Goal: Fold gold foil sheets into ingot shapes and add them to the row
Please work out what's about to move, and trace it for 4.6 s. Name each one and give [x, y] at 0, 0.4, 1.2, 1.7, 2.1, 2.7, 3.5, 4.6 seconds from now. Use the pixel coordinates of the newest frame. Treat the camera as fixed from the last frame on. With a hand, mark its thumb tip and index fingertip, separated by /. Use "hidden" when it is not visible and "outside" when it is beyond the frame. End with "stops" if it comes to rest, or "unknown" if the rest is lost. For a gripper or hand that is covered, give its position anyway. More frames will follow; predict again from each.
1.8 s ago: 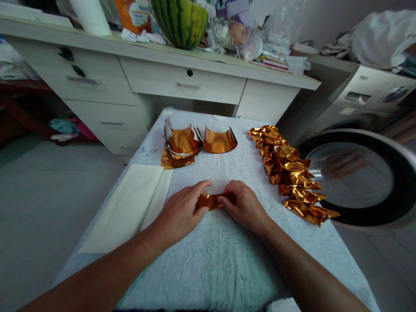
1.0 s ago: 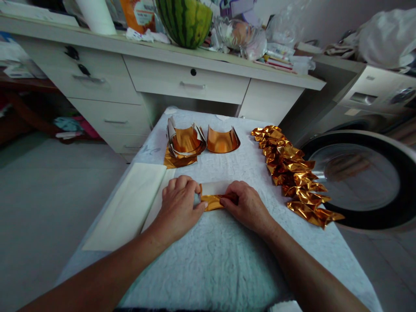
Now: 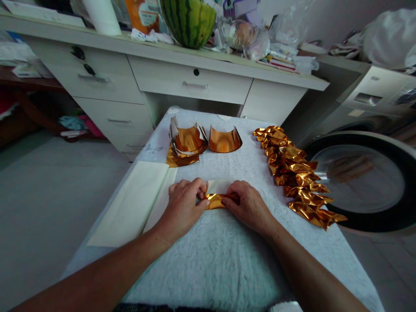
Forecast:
left hand: [205, 200]/[206, 196] [206, 198]/[205, 198] [203, 197]/[206, 190] [202, 195]/[205, 181] [202, 196]/[205, 180] [202, 196]/[206, 182] [201, 195]/[206, 183] [205, 194]/[208, 197]

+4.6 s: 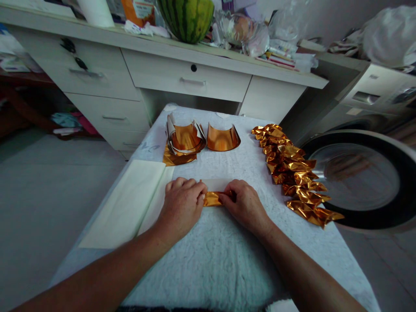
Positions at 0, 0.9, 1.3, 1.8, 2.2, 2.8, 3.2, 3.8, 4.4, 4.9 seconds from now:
left hand: [202, 194]/[205, 197] [205, 199]/[204, 196] [211, 205]/[216, 205] [202, 213]/[213, 206] [203, 216]/[217, 206] [198, 220]/[213, 207] [186, 222]/[203, 208] [191, 221]/[203, 212] [188, 220]/[202, 213] [198, 212]/[207, 210]
right hand: [222, 195]/[226, 199] [222, 195]/[226, 196] [222, 194]/[227, 194] [231, 194]/[233, 200] [234, 194]/[238, 195] [223, 198]/[219, 198] [213, 201]/[217, 196] [222, 203]/[218, 179] [237, 201]/[235, 168] [243, 199]/[235, 180]

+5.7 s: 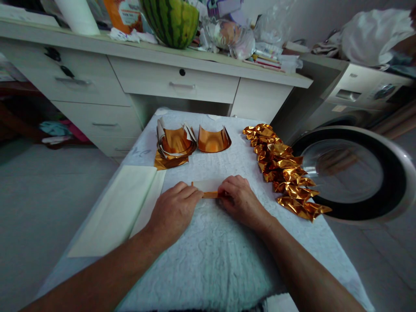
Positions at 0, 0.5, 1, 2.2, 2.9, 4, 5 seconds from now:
left hand: [195, 196]/[200, 199] [198, 194]/[206, 188] [199, 201]/[204, 200] [207, 205]/[209, 211] [205, 202]/[207, 208] [206, 201]/[206, 209] [205, 203]/[212, 201]
right hand: [223, 198]/[219, 198] [224, 198]/[219, 199] [219, 208]/[213, 209] [220, 204]/[218, 205] [218, 201]/[219, 204] stops

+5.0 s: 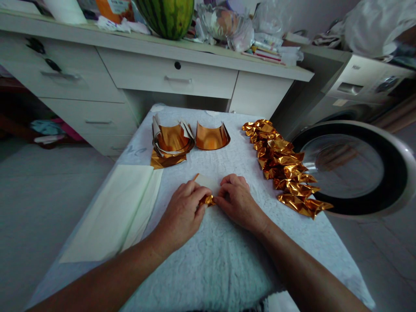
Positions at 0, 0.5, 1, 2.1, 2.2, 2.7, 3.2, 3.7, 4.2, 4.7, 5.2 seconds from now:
gold foil sheet with white backing: [211, 190] [210, 190] [211, 190] [210, 191] [210, 191] [211, 190] [211, 190] [212, 190] [207, 190] [201, 181] [206, 179]
left hand: [204, 202]/[211, 200] [207, 201]/[215, 199] [206, 201]/[215, 198] [204, 202]/[210, 200] [203, 202]/[208, 201] [207, 202]/[215, 198] [205, 203]/[214, 198] [205, 202]/[214, 194] [194, 189]/[195, 172] [194, 186]/[193, 168] [200, 190]/[196, 169]
right hand: [215, 198]/[220, 201] [215, 198]/[219, 200] [212, 198]/[218, 192] [220, 200]/[218, 169] [220, 200]/[218, 169] [213, 198]/[220, 168] [227, 200]/[219, 169] [218, 197]/[222, 174] [215, 201]/[219, 177] [221, 190]/[226, 165] [221, 183]/[221, 182]

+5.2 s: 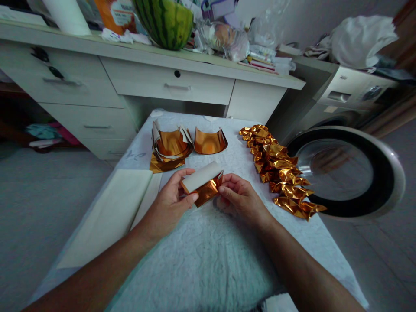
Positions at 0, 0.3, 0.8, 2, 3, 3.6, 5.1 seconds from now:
gold foil sheet with white backing: [204, 183] [207, 183] [207, 189] [203, 194] [199, 196] stops
left hand: [198, 193]/[195, 173] [198, 198]/[194, 168] [193, 202]/[208, 193] [199, 213]/[199, 220] [195, 206]/[194, 213] [194, 205]/[193, 212] [192, 205]/[203, 203]
right hand: [218, 186]/[218, 185] [221, 186]/[228, 176] [218, 188]/[219, 185] [213, 210]/[206, 210] [206, 204]/[206, 208] [206, 204]/[207, 207] [207, 201]/[205, 204]

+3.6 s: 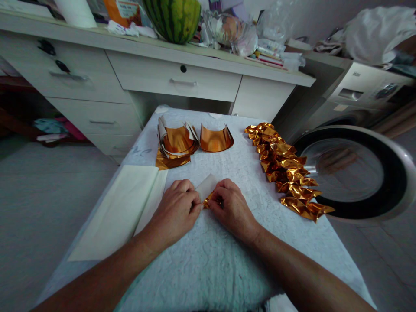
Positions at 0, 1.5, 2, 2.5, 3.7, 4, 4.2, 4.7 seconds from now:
left hand: [200, 203]/[199, 209] [197, 203]/[208, 201] [192, 203]/[208, 201] [199, 206]/[207, 201] [198, 203]/[212, 200] stops
right hand: [212, 201]/[213, 205] [212, 198]/[211, 201] [209, 204]/[210, 201] [208, 203]/[210, 201] [216, 201]/[205, 182] [222, 201]/[205, 179] [227, 206]/[210, 178] [221, 187]/[223, 183]

